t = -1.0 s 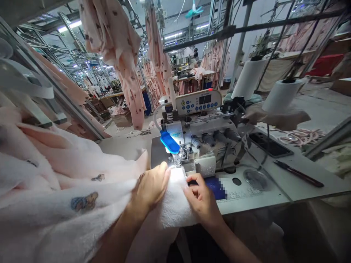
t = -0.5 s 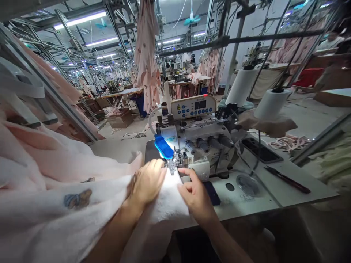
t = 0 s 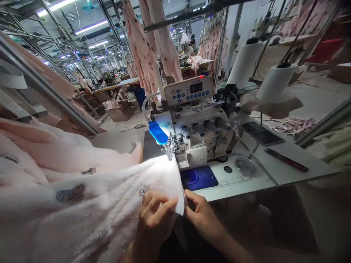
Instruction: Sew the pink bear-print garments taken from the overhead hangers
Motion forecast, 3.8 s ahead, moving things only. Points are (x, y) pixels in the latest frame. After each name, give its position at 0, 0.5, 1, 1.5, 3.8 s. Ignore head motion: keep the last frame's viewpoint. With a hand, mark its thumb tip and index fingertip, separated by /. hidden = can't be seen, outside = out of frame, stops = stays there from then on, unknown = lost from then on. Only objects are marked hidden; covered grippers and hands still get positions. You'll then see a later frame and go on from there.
pink bear-print garment: (93, 208) (91, 210) (91, 209) (93, 197) (102, 166)
left hand: (175, 205)/(179, 198) (173, 216)/(180, 209) (165, 200)/(176, 185) (156, 173)/(169, 159) unknown
right hand: (176, 198)/(179, 206) (188, 210)/(180, 203) (189, 196)/(181, 198) (178, 167)/(175, 167) unknown

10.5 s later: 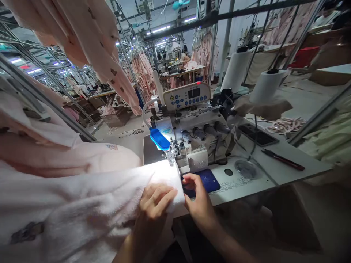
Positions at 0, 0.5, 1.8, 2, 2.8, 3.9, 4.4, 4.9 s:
pink bear-print garment: (82, 212) (78, 221) (84, 205) (83, 206) (74, 219) outside (6, 259) (3, 257)
left hand: (167, 200)/(177, 196) (176, 219)/(182, 216) (161, 183)/(171, 165) (162, 171)/(169, 158) (145, 144)/(143, 137) (141, 202)/(145, 204) (137, 203)/(139, 207) (95, 206)/(96, 208)
right hand: (180, 194)/(182, 180) (182, 217)/(188, 228) (181, 175)/(175, 171) (181, 168)/(176, 164) (175, 205)/(176, 207) (142, 206)/(145, 208) (140, 212)/(144, 203) (138, 223)/(139, 232)

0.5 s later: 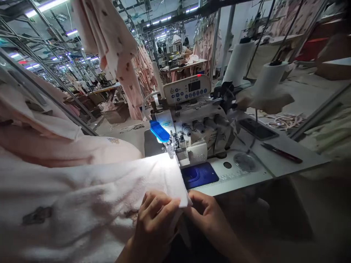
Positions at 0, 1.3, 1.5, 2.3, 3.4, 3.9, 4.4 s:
pink bear-print garment: (82, 205) (88, 191) (87, 192) (78, 204) (17, 240) (19, 234) (16, 233)
left hand: (175, 205)/(181, 201) (161, 173)/(170, 157) (162, 162)/(168, 150) (145, 136)/(143, 130) (141, 189)/(145, 192) (138, 190)/(139, 194) (98, 192)/(99, 194)
right hand: (180, 203)/(186, 213) (180, 165)/(175, 162) (180, 159)/(175, 156) (174, 193)/(175, 195) (142, 192)/(146, 195) (141, 198)/(144, 190) (139, 209)/(140, 216)

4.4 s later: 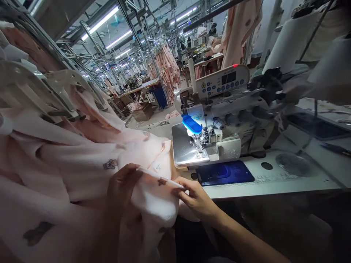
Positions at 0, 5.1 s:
pink bear-print garment: (99, 186) (125, 148)
left hand: (141, 170)/(141, 173) outside/(51, 240)
right hand: (172, 190)/(173, 197) (163, 181)/(160, 191)

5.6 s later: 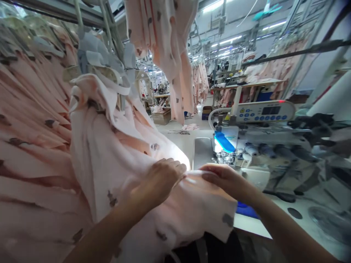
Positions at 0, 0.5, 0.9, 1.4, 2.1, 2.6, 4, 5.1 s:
pink bear-print garment: (129, 179) (128, 172) (137, 164) (143, 163) (147, 159) (152, 158) (157, 168) (153, 158)
left hand: (183, 173)/(181, 175) (197, 175)/(198, 180) (214, 168)/(207, 172) (218, 172)/(218, 165) (216, 162)/(210, 165) (215, 159)/(210, 163) (233, 217)/(235, 203) (212, 162)/(218, 160)
right hand: (200, 175)/(196, 177) (217, 176)/(217, 172) (231, 172)/(232, 168) (222, 202)/(222, 206) (227, 176)/(231, 177) (229, 175)/(226, 168) (244, 214)/(237, 213) (238, 176)/(232, 172)

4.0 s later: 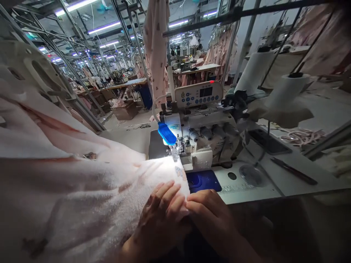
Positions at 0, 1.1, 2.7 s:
pink bear-print garment: (80, 197) (84, 178) (62, 189)
left hand: (183, 213)/(183, 198) (165, 157)/(172, 153) unknown
right hand: (191, 207)/(185, 208) (187, 167)/(182, 163) (87, 208)/(83, 199)

